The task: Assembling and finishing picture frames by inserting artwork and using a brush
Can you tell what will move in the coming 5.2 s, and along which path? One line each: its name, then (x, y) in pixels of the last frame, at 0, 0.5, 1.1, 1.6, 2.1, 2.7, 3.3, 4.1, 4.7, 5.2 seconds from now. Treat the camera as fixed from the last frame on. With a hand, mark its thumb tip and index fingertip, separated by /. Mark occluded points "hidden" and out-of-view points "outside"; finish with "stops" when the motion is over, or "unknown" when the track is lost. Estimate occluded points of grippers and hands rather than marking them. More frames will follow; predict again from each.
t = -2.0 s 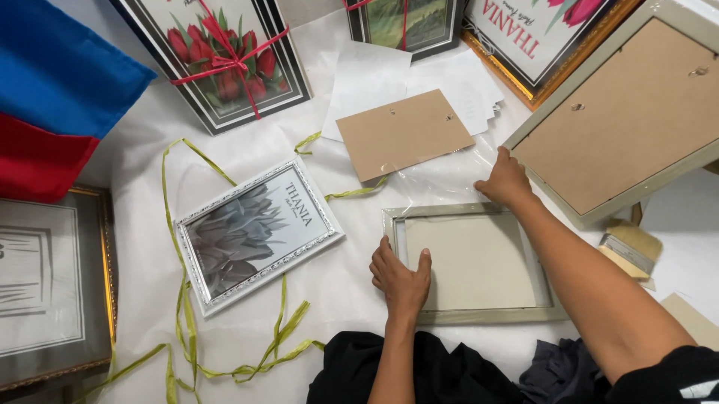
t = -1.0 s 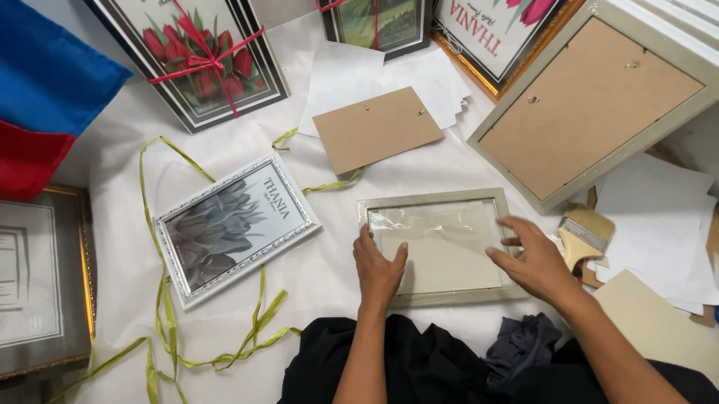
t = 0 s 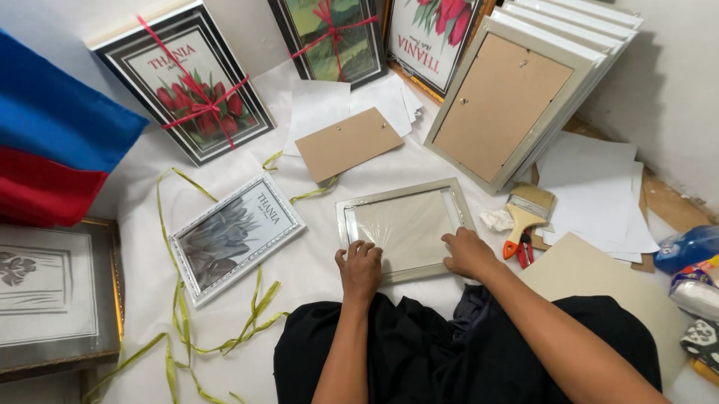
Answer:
paintbrush with orange-tipped handle: (525, 217) (525, 217) (525, 217) (525, 217) (525, 217) (525, 217) (525, 217) (526, 200) (520, 178) (455, 205)
left hand: (378, 253)/(381, 253) (386, 279)/(389, 260) (401, 281)/(401, 254) (404, 280)/(400, 256) (411, 279)/(399, 255) (412, 277)/(401, 256) (407, 274)/(401, 247) (426, 291)/(411, 255) (431, 293)/(417, 252) (431, 292)/(416, 252)
right hand: (447, 258)/(446, 238) (456, 285)/(443, 253) (446, 271)/(443, 245) (446, 264)/(448, 255) (446, 267)/(450, 260) (415, 271)/(410, 236) (427, 281)/(412, 251) (504, 232)/(515, 210) (525, 175)/(534, 176) (462, 203)/(469, 209)

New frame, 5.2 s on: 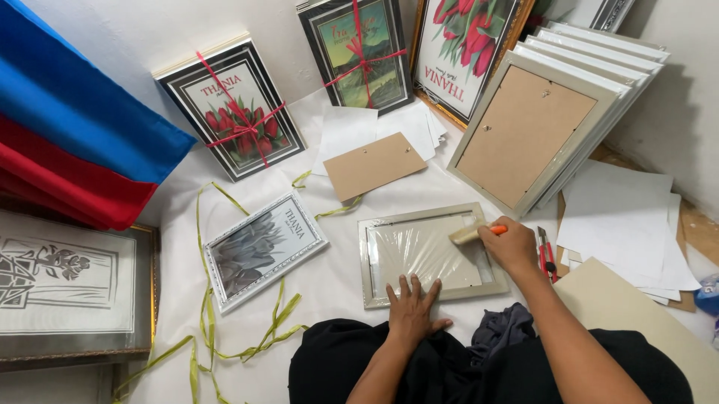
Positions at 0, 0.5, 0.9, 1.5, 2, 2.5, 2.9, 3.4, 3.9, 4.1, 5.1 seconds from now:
beige-silver picture frame: (430, 255) (430, 255) (430, 255) (430, 255) (430, 255) (430, 255) (430, 255) (422, 250) stops
clear plastic sheet: (427, 254) (427, 256) (419, 248) (415, 251) (418, 257) (423, 252) (421, 250) (418, 244) (413, 237) stops
paintbrush with orange-tipped handle: (476, 232) (474, 223) (417, 270) (371, 291) (562, 246) (577, 266) (572, 271) (576, 278) stops
left hand: (451, 321)/(437, 278) (451, 320)/(437, 280) (451, 319)/(436, 284) (448, 316)/(428, 284) (453, 319)/(439, 281) (445, 309)/(432, 281) (424, 302)/(424, 279) (419, 300)/(417, 277) (382, 274)/(359, 262) (383, 269)/(355, 268) (382, 272)/(356, 275)
right hand: (484, 231)/(492, 237) (476, 237)/(478, 223) (422, 262)/(420, 262) (388, 293)/(383, 287) (490, 237)/(507, 232) (509, 251)/(519, 247) (494, 243)/(513, 247) (471, 259)/(478, 237) (473, 255)/(501, 245) (468, 262)/(492, 264) (460, 263)/(472, 236)

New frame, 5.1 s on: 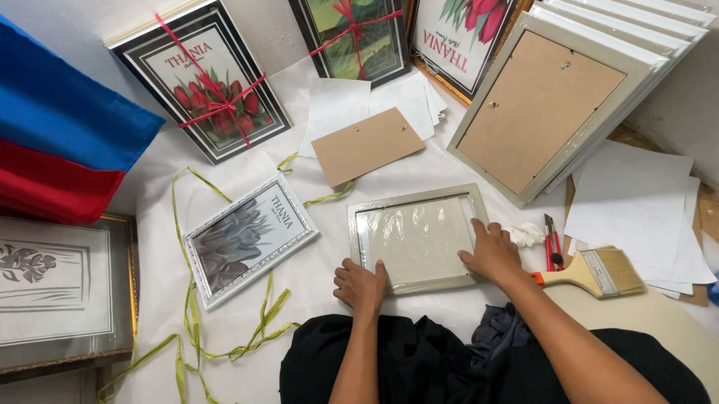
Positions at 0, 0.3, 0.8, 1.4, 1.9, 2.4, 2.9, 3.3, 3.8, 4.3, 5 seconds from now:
clear plastic sheet: (417, 239) (419, 236) (432, 224) (437, 210) (462, 213) (462, 213) (417, 254) (425, 250) (429, 251) (420, 252) (405, 278)
brown backing board: (367, 146) (367, 146) (367, 146) (369, 146) (369, 154) (464, 274) (505, 196) (507, 172) (506, 173) (502, 171) (417, 232)
left hand: (380, 262)/(353, 264) (382, 263)/(350, 261) (354, 219)/(329, 214) (335, 176)/(337, 189) (311, 187)/(314, 186) (381, 277)/(389, 272) (444, 314)/(425, 270) (442, 308)/(426, 273) (431, 297)/(427, 280) (429, 299)/(433, 272) (429, 302)/(429, 278)
right hand: (463, 254)/(477, 223) (448, 279)/(449, 253) (445, 280)/(445, 253) (442, 280)/(451, 251) (460, 230)/(468, 218) (479, 231)/(487, 231) (555, 188)/(564, 180) (551, 182)/(559, 181) (547, 183)/(556, 182) (540, 183)/(548, 182) (426, 204)/(411, 199)

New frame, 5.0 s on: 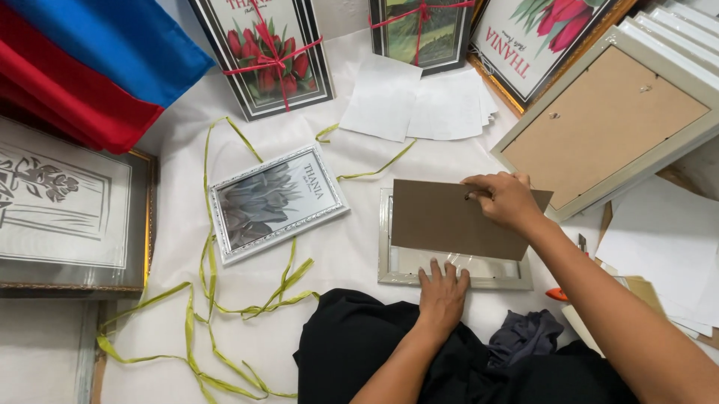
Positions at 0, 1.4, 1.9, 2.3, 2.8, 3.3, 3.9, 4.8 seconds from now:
brown backing board: (464, 220) (449, 237) (459, 232) stops
left hand: (455, 292)/(459, 269) (456, 284)/(460, 266) (446, 249)/(432, 227) (406, 251)/(382, 240) (401, 247)/(389, 237) (404, 252)/(393, 239) (407, 255)/(393, 236) (414, 256)/(392, 235)
right hand: (479, 194)/(464, 186) (456, 224)/(448, 198) (536, 255)/(556, 230) (513, 254)/(531, 247) (510, 259)/(523, 255) (508, 264)/(520, 257) (504, 264)/(514, 241) (507, 256)/(521, 242)

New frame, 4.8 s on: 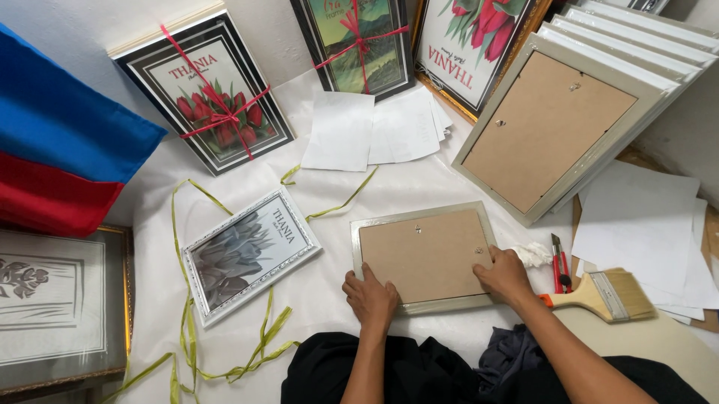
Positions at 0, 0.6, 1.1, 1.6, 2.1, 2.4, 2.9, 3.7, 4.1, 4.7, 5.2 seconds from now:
beige-silver picture frame: (426, 258) (426, 259) (426, 260) (425, 259) (426, 259) (424, 260) (435, 274) stops
clear plastic sheet: hidden hidden hidden hidden hidden hidden (429, 276) (425, 271) (383, 302) (419, 227) (419, 225)
brown backing board: (426, 256) (426, 256) (426, 257) (425, 257) (426, 257) (425, 253) (450, 207) (470, 215) (432, 251) (425, 277) (421, 273)
left hand: (388, 285)/(364, 266) (389, 285)/(366, 267) (388, 285)/(365, 267) (388, 285)/(365, 267) (388, 285)/(361, 270) (387, 285)/(361, 271) (390, 254)/(363, 244) (460, 330)/(437, 294) (455, 331)/(426, 282) (448, 322)/(428, 297) (452, 323)/(429, 292)
right hand: (478, 269)/(491, 251) (479, 274)/(489, 257) (480, 273)/(489, 257) (477, 276)/(487, 256) (480, 273)/(490, 259) (478, 263)/(487, 253) (519, 213)/(523, 209) (539, 226)/(554, 200) (500, 256)/(497, 229) (486, 267)/(484, 244) (482, 269)/(480, 245)

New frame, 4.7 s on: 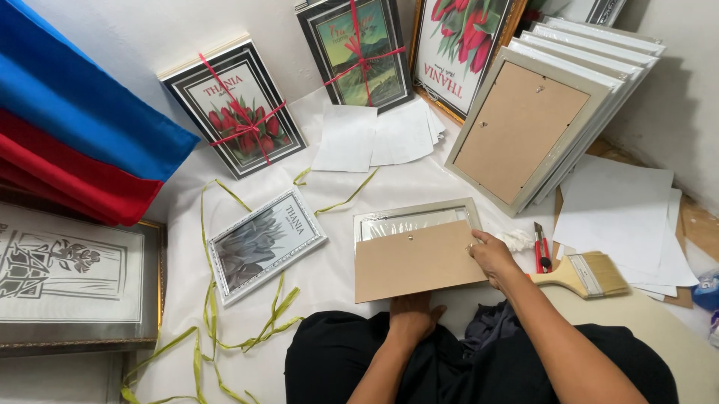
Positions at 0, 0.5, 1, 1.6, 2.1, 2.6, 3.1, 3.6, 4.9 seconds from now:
brown backing board: (419, 261) (415, 259) (420, 260) (425, 255) (423, 248) stops
left hand: (443, 307)/(425, 285) (446, 307)/(426, 280) (445, 309)/(427, 289) (447, 309)/(423, 301) (445, 311)/(429, 284) (443, 312)/(422, 288) (442, 312)/(416, 288) (439, 305)/(414, 289) (407, 286)/(367, 274)
right hand: (473, 251)/(472, 233) (470, 253)/(469, 234) (456, 280)/(451, 242) (437, 289)/(420, 268) (433, 282)/(426, 260) (432, 281)/(424, 261) (432, 282)/(425, 261) (431, 280)/(424, 260) (458, 262)/(470, 241)

